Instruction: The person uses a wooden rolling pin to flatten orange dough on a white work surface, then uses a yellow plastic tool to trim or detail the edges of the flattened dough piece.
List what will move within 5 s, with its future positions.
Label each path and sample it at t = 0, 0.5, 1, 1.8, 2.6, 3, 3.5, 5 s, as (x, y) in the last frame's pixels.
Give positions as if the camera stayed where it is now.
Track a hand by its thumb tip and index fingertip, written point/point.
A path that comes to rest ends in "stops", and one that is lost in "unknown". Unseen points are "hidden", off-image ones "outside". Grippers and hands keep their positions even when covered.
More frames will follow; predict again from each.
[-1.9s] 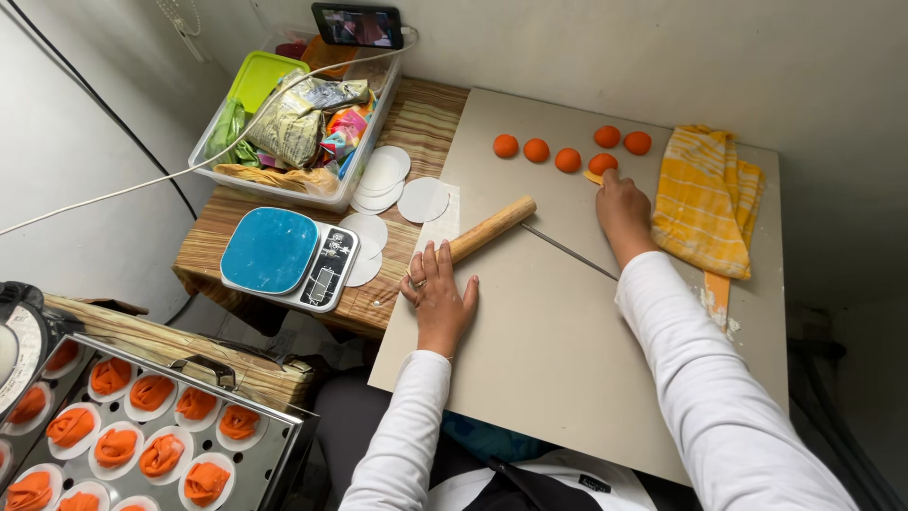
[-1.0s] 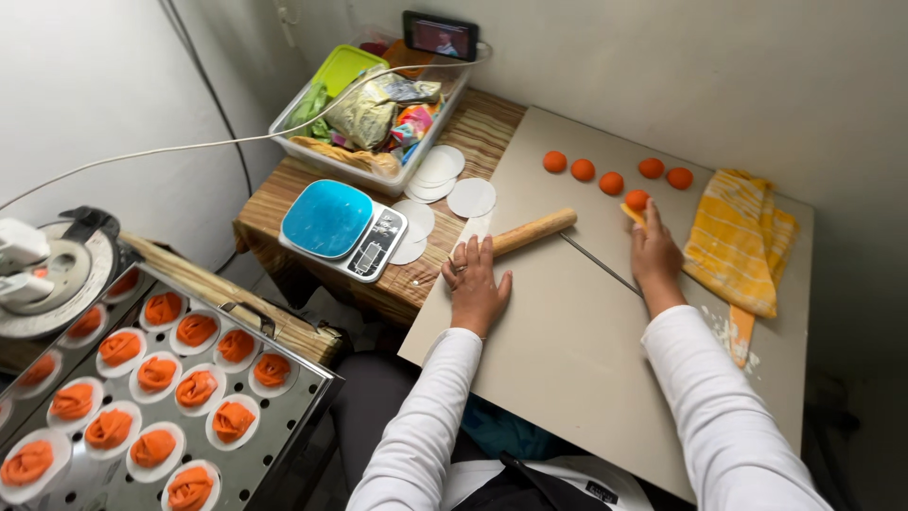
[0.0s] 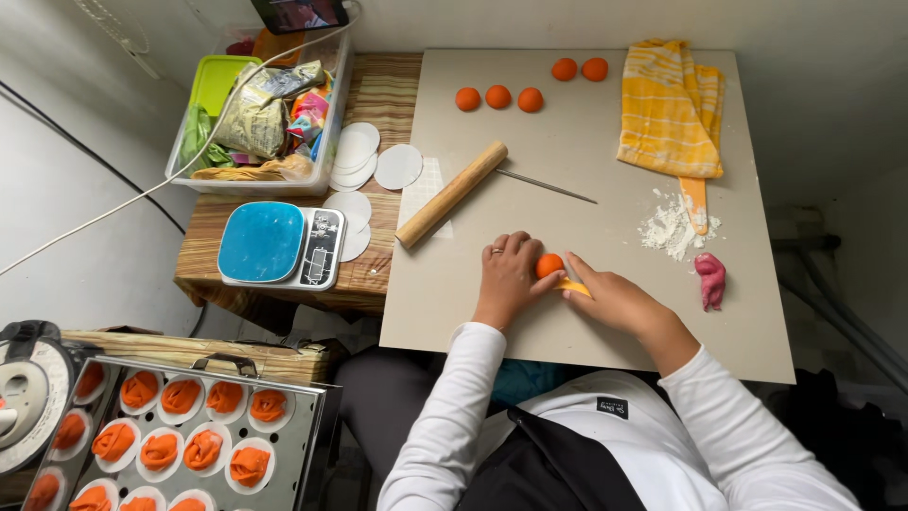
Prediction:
orange dough piece: (549, 265) (554, 275) (544, 269) (540, 283) (546, 277) (549, 274) (543, 280) (520, 269)
yellow plastic scraper: (573, 287) (575, 292) (607, 229) (609, 191) stops
thin metal rod: (548, 186) (548, 186) (548, 186) (548, 186) (548, 186) (537, 174) (545, 166) (557, 165)
left hand: (563, 277)/(539, 247) (559, 276)/(547, 255) (529, 256)/(534, 252) (490, 253)/(509, 224) (575, 294)/(562, 244) (546, 292)/(549, 267) (547, 284)/(543, 268) (519, 264)/(521, 259)
right hand: (570, 294)/(570, 256) (574, 296)/(573, 253) (600, 250)/(618, 211) (594, 249)/(559, 214) (582, 224)/(561, 206) (533, 193)/(544, 167) (555, 166)/(555, 158) (440, 204)/(448, 180)

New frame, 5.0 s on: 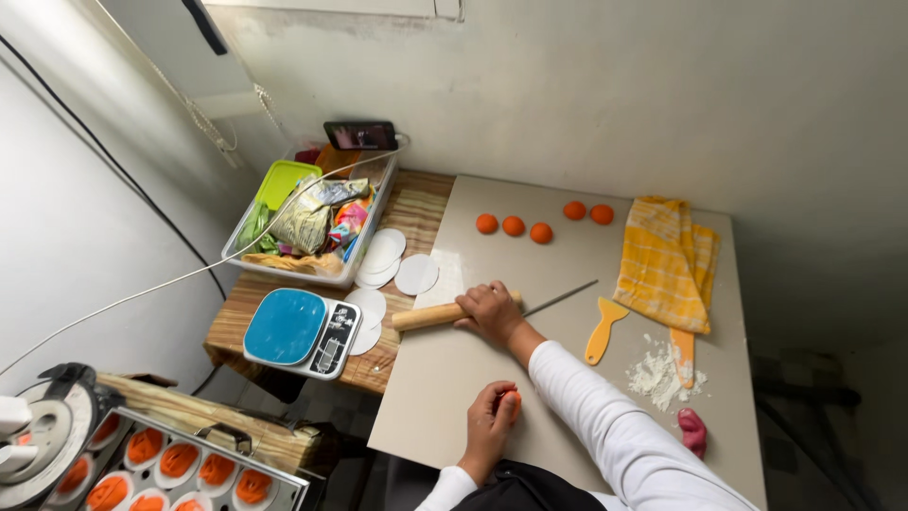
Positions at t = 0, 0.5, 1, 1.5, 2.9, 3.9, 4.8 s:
orange dough piece: (512, 399) (504, 389) (523, 382) hidden (543, 384) (540, 383) (535, 374)
left hand: (511, 395)/(514, 388) (477, 357)/(514, 381) (513, 374)/(528, 362) (517, 368)/(540, 362) (536, 392)/(541, 366) (539, 387)/(537, 373) (528, 381)/(524, 364)
right hand: (450, 322)/(462, 302) (543, 371)/(553, 343) (610, 365)/(650, 350) (499, 418)/(512, 373) (547, 396)/(549, 375) (548, 393)/(549, 373) (536, 391)/(543, 362)

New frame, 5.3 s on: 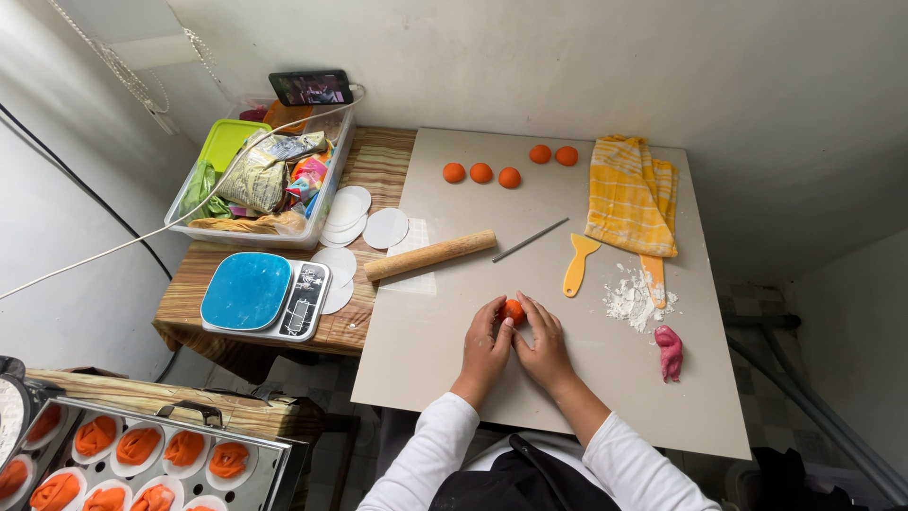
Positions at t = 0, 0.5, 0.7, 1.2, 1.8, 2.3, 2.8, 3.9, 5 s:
orange dough piece: (514, 311) (511, 315) (510, 314) (509, 315) (510, 312) (510, 312) (510, 312) (510, 312) (518, 330)
wooden rolling pin: (431, 255) (431, 255) (435, 255) (440, 255) (515, 307) (514, 313) (518, 327) (510, 321) (566, 323)
left hand: (509, 320)/(504, 298) (479, 296)/(467, 276) (421, 275)/(406, 241) (433, 279)/(410, 269) (497, 323)/(486, 302) (512, 342)/(490, 301) (518, 369)/(496, 319) (511, 336)/(495, 299) (513, 302)/(511, 299)
right hand: (511, 330)/(518, 293) (510, 329)/(518, 295) (510, 329)/(520, 295) (506, 333)/(517, 298) (527, 322)/(535, 295) (515, 349)/(531, 307) (521, 338)/(540, 322) (521, 312)/(525, 292) (560, 338)/(582, 315)

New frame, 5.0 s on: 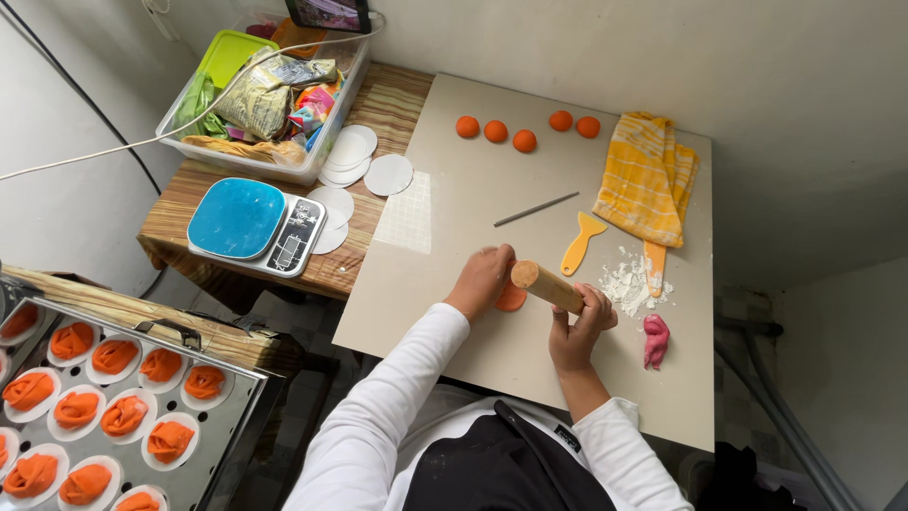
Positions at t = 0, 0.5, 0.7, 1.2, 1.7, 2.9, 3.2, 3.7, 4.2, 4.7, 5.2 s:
orange dough piece: (511, 294) (515, 277) (499, 285) stops
wooden rolling pin: (560, 292) (568, 292) (560, 290) (535, 286) (511, 297) (505, 257) (505, 264) (508, 294) (508, 291) (507, 261) (506, 250)
left hand: (509, 266)/(509, 262) (503, 269)/(493, 243) (495, 306)/(475, 272) (491, 301)/(474, 266) (483, 270)/(465, 235) (497, 203)/(468, 177) (495, 216)/(464, 190) (492, 277)/(467, 246) (495, 272)/(467, 234) (503, 218)/(474, 179) (497, 193)/(469, 160)
right hand: (552, 306)/(578, 287) (558, 307)/(585, 286) (554, 306)/(579, 286) (533, 299)/(557, 279) (512, 310)/(521, 287) (526, 233)/(533, 207) (524, 244)/(534, 219) (515, 305)/(531, 273) (504, 305)/(533, 265) (516, 235)/(534, 207) (514, 219)/(537, 189)

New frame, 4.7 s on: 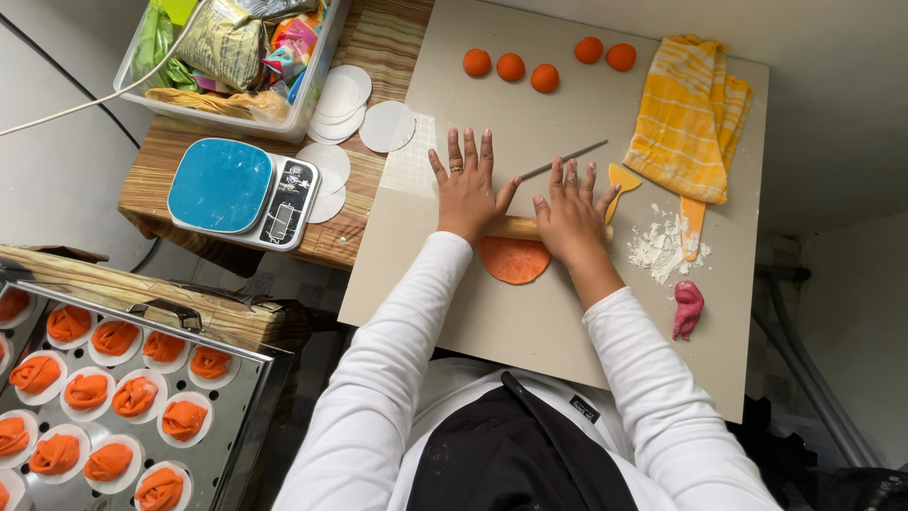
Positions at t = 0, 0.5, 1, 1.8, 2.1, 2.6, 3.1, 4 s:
wooden rolling pin: (525, 227) (524, 215) (521, 226) (526, 269) (529, 281) (531, 250) (528, 228) (528, 252)
left hand: (521, 179)/(487, 132) (515, 149)/(481, 109) (511, 174)/(474, 137) (516, 268)/(483, 219) (520, 300)/(484, 247) (522, 234)/(490, 184) (525, 188)/(493, 141) (522, 237)/(493, 190)
right hand: (535, 197)/(557, 163) (533, 179)/(560, 142) (533, 198)/(554, 164) (540, 285)/(548, 250) (530, 317)/(548, 275) (533, 244)/(553, 209) (546, 206)/(551, 167) (534, 249)/(553, 212)

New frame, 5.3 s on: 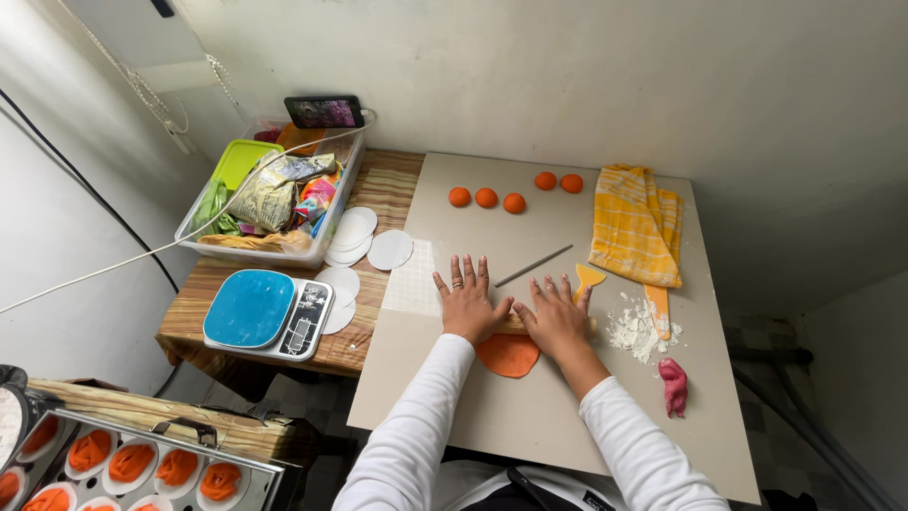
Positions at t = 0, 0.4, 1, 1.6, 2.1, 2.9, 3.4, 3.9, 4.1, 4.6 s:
orange dough piece: (508, 349) (508, 349) (508, 349) (508, 349) (508, 349) (501, 341) (494, 345) (492, 357) (490, 356) (489, 346)
wooden rolling pin: (519, 325) (518, 319) (518, 354) (524, 382) (544, 314) (524, 304) (520, 280) stops
left hand: (510, 299)/(483, 259) (507, 289)/(479, 251) (513, 364)/(489, 325) (502, 385)/(502, 364) (483, 327)/(457, 307) (489, 318)/(486, 313) (497, 320)/(496, 318) (493, 326)/(496, 320) (488, 323)/(492, 319) (493, 314)/(498, 310)
right hand: (513, 302)/(532, 283) (514, 292)/(532, 273) (522, 378)/(543, 330) (544, 387)/(542, 364) (545, 323)/(561, 304) (532, 314)/(542, 295) (513, 333)/(513, 308) (504, 331)/(505, 327) (508, 335)/(510, 336) (515, 333)/(516, 332)

